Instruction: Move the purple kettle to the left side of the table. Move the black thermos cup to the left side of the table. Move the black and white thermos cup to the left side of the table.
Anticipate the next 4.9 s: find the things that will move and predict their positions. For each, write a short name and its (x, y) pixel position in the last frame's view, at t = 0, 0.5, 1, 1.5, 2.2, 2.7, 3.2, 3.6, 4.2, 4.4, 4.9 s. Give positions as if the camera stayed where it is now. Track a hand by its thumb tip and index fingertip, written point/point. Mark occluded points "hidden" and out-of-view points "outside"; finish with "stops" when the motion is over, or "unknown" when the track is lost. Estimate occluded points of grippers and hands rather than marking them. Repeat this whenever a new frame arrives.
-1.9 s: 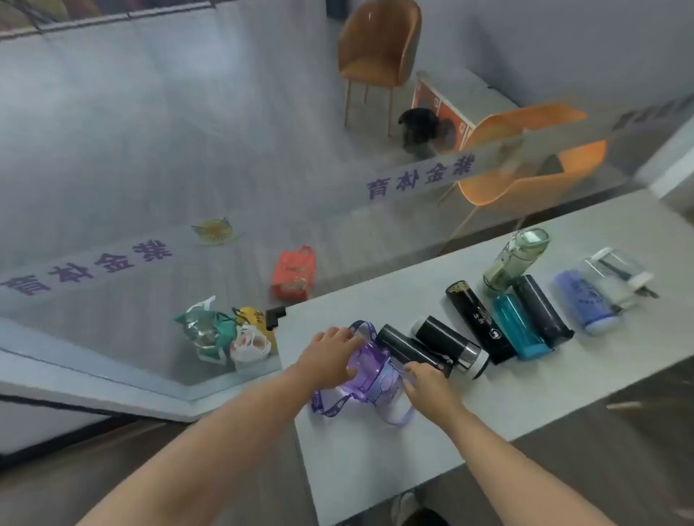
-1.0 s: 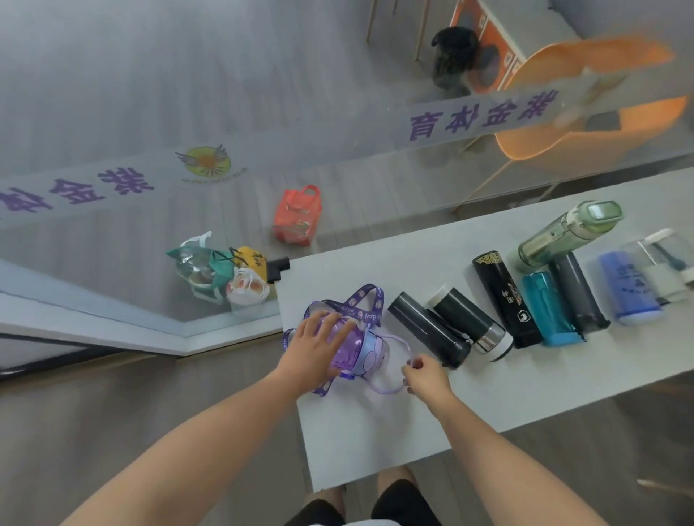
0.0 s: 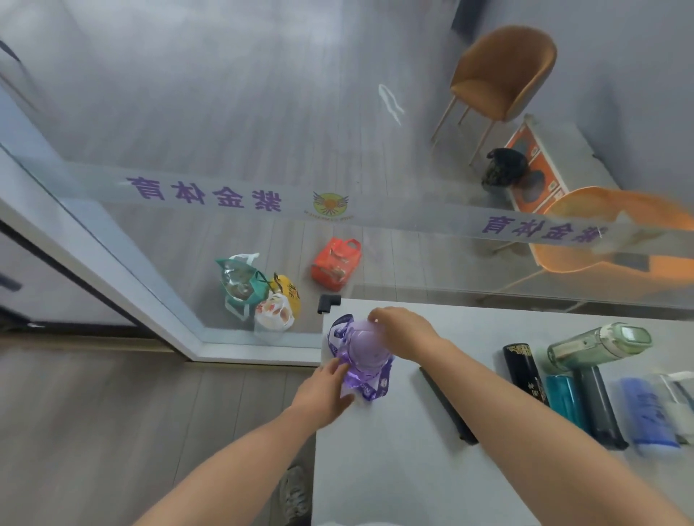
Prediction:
dark bottle with black lid: (451, 410) (451, 410) (451, 410) (440, 397) (438, 375) stops
black and white thermos: (513, 411) (513, 411) (513, 411) (513, 411) (513, 411) (513, 411) (504, 418) (523, 411) (490, 377) stops
black flask with gold pattern: (525, 373) (525, 373) (525, 373) (525, 373) (525, 373) (525, 373) (525, 373) (525, 373) (525, 373) (525, 373) (524, 389)
left hand: (354, 393)/(349, 361) (411, 419)/(407, 401) (458, 467)/(443, 433) (445, 438)/(436, 412) (445, 393)/(443, 381) (481, 460)/(481, 437) (515, 460)/(501, 438) (528, 423)/(517, 398) (525, 433)/(522, 418) (532, 446)/(530, 440) (546, 445)/(534, 428)
right hand: (379, 332)/(374, 320) (483, 426)/(476, 403) (481, 459)/(469, 419) (462, 437)/(456, 415) (469, 385)/(468, 377) (523, 450)/(506, 415) (527, 461)/(504, 420) (545, 421)/(533, 413) (580, 423)/(569, 427) (579, 432)/(565, 410) (558, 435)/(540, 391)

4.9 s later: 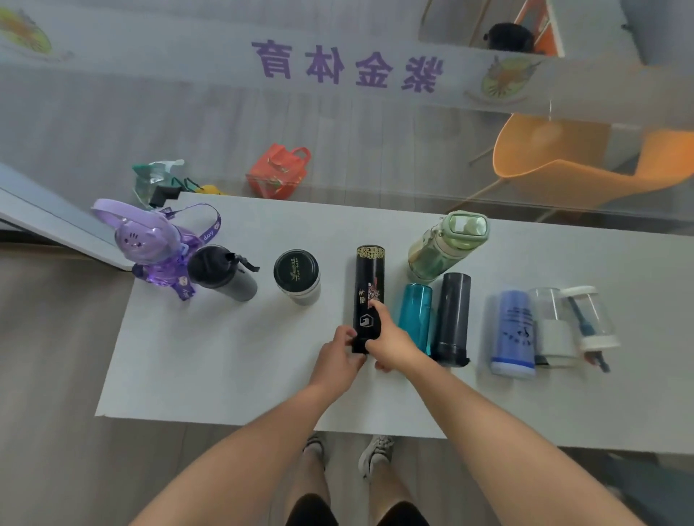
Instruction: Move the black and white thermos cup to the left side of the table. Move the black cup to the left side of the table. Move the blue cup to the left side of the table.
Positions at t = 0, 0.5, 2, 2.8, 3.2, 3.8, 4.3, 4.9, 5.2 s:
black flask with gold pattern: (369, 298) (367, 309) (369, 274) stops
teal blue bottle: (414, 317) (414, 317) (409, 326) (405, 340) (390, 342) stops
dark bottle with black lid: (452, 319) (452, 319) (452, 319) (452, 319) (458, 322) (446, 320) (480, 327) (471, 312) (477, 308)
left hand: (363, 356)/(356, 337) (362, 330)/(358, 314) (398, 363)/(390, 349) (405, 353)/(406, 345) (469, 346)/(468, 327) (468, 369)/(446, 343) (499, 350)/(490, 331) (494, 324)/(491, 307) (494, 316)/(488, 305)
right hand: (372, 345)/(370, 299) (385, 339)/(378, 299) (412, 367)/(416, 347) (444, 344)/(436, 345) (515, 351)/(504, 362) (481, 375)/(471, 345) (519, 361)/(511, 338) (511, 334)/(502, 318) (518, 330)/(509, 312)

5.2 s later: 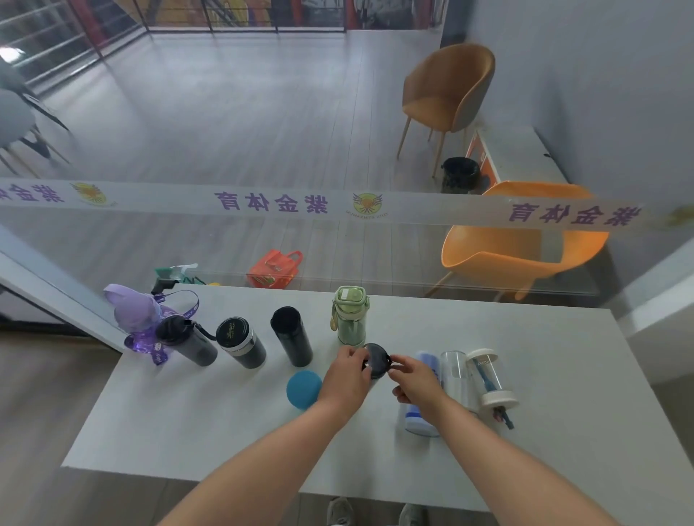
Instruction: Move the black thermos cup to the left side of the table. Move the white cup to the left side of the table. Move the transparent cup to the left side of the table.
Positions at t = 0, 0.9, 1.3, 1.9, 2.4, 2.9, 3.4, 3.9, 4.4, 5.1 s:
dark bottle with black lid: (374, 361) (358, 380) stops
lavender bottle with white lid: (425, 388) (425, 388) (424, 390) (418, 389) (405, 374) stops
transparent cup with grey lid: (458, 381) (458, 381) (458, 381) (458, 381) (458, 381) (440, 383) (466, 409) (456, 381) stops
left hand: (368, 360)/(368, 353) (402, 432)/(400, 421) (415, 430)/(410, 416) (417, 401)/(417, 384) (434, 413)/(432, 407) (432, 424)/(417, 399) (459, 433)/(453, 407) (452, 413)/(456, 388) (494, 430)/(500, 409) (515, 403)/(503, 394)
right hand: (394, 374)/(388, 360) (444, 446)/(441, 431) (438, 453)/(436, 416) (436, 402)/(434, 387) (484, 410)/(474, 415) (458, 429)/(455, 392) (478, 432)/(476, 405) (472, 381)/(469, 375) (528, 390)/(523, 404) (528, 400)/(520, 378)

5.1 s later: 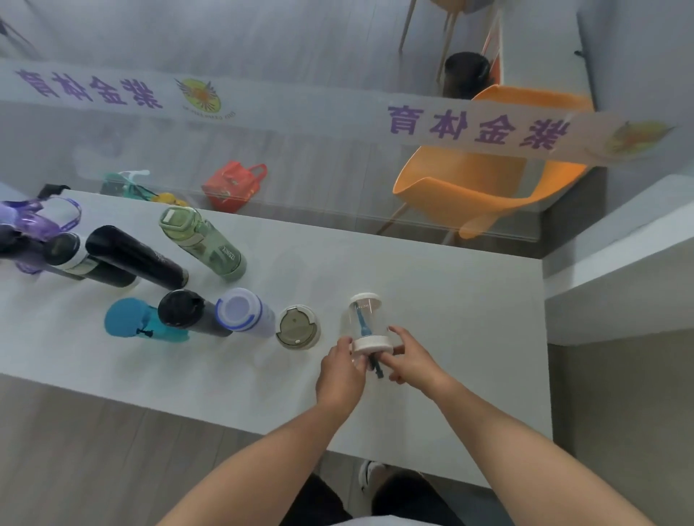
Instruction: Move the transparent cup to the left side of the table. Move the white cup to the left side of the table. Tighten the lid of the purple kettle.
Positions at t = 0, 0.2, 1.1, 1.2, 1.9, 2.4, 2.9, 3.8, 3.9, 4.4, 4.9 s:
purple kettle with strap: (24, 226) (24, 226) (24, 226) (24, 226) (24, 226) (24, 226) (15, 229) (32, 213) (35, 206) (41, 188) (42, 181)
clear cup with white lid and straw: (369, 325) (386, 329) (393, 320) stops
left hand: (364, 354)/(358, 342) (375, 343)/(372, 332) (345, 309)/(362, 295) (316, 306)/(337, 287) outside outside outside outside outside/(3, 193) outside/(17, 170) outside/(11, 166)
right hand: (378, 352)/(389, 327) (400, 343)/(406, 331) (423, 290)/(409, 295) (399, 286)/(381, 289) (3, 280)/(15, 284) outside outside outside outside (6, 151)/(12, 153) (24, 146)/(34, 157)

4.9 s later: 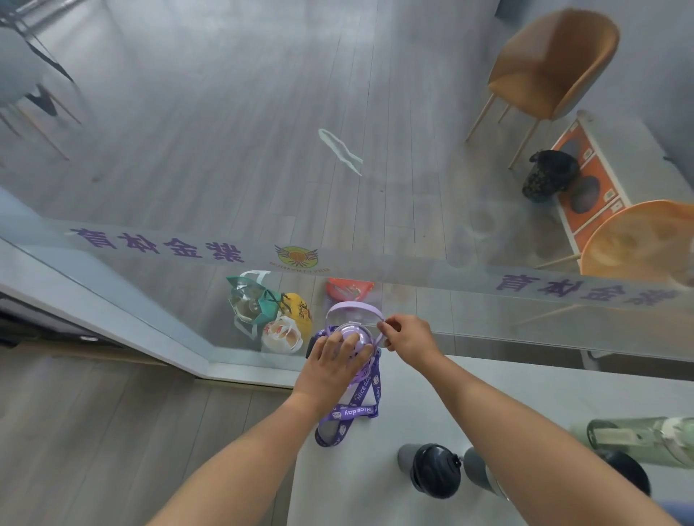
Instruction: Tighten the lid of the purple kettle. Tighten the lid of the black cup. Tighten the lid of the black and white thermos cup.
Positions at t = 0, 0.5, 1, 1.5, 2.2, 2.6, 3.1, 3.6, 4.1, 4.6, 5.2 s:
dark bottle with black lid: (429, 469) (429, 469) (434, 455) (423, 381) (425, 370) (425, 373) (425, 373) (437, 367) (430, 370) (433, 366) (426, 367)
black and white thermos: (480, 472) (480, 472) (480, 472) (480, 472) (480, 472) (480, 472) (500, 469) (485, 393) (480, 376) (482, 377) (488, 373)
left hand: (326, 390)/(362, 346) (409, 450)/(409, 433) (420, 486)/(426, 458) (407, 405)/(417, 379) (414, 395)/(425, 369) (461, 454)/(466, 452) (495, 491)/(507, 468) (449, 396)/(446, 352) (441, 386)/(437, 346) (444, 384)/(441, 342) (568, 436)/(571, 429)
right hand: (380, 322)/(382, 331) (455, 425)/(438, 411) (445, 499)/(436, 463) (433, 406)/(431, 365) (438, 394)/(440, 337) (554, 447)/(540, 448) (523, 502)/(509, 450) (511, 414)/(497, 369) (500, 394)/(488, 349) (498, 396)/(489, 349) (635, 445)/(616, 432)

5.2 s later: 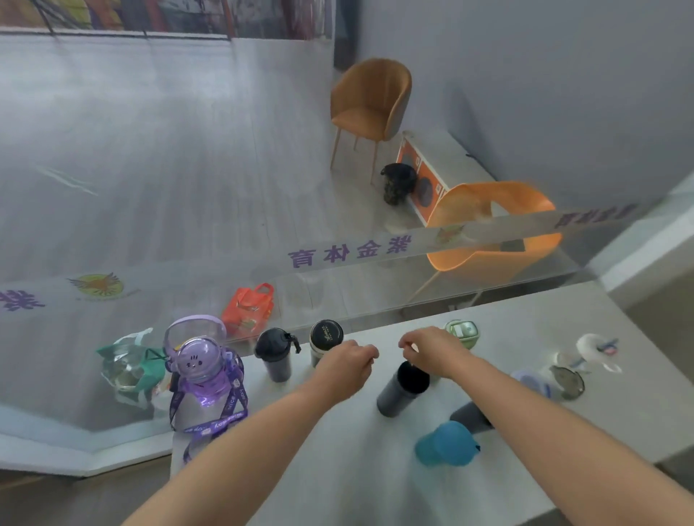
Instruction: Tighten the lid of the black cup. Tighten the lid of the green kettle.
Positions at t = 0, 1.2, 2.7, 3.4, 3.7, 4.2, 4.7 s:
black flask with gold pattern: (403, 388) (398, 326) (450, 318) (450, 318) (442, 319) stops
green kettle bottle: (460, 338) (460, 338) (465, 336) (455, 320) (448, 315) stops
left hand: (368, 361)/(372, 356) (381, 338)/(381, 317) (468, 335)/(457, 307) (420, 334)/(409, 296) (399, 336)/(394, 303) (399, 333)/(391, 310) (406, 334)/(396, 301)
right hand: (407, 348)/(401, 346) (393, 334)/(386, 318) (473, 341)/(456, 313) (464, 322)/(446, 294) (457, 317)/(441, 289) (456, 321)/(439, 293) (456, 324)/(437, 287)

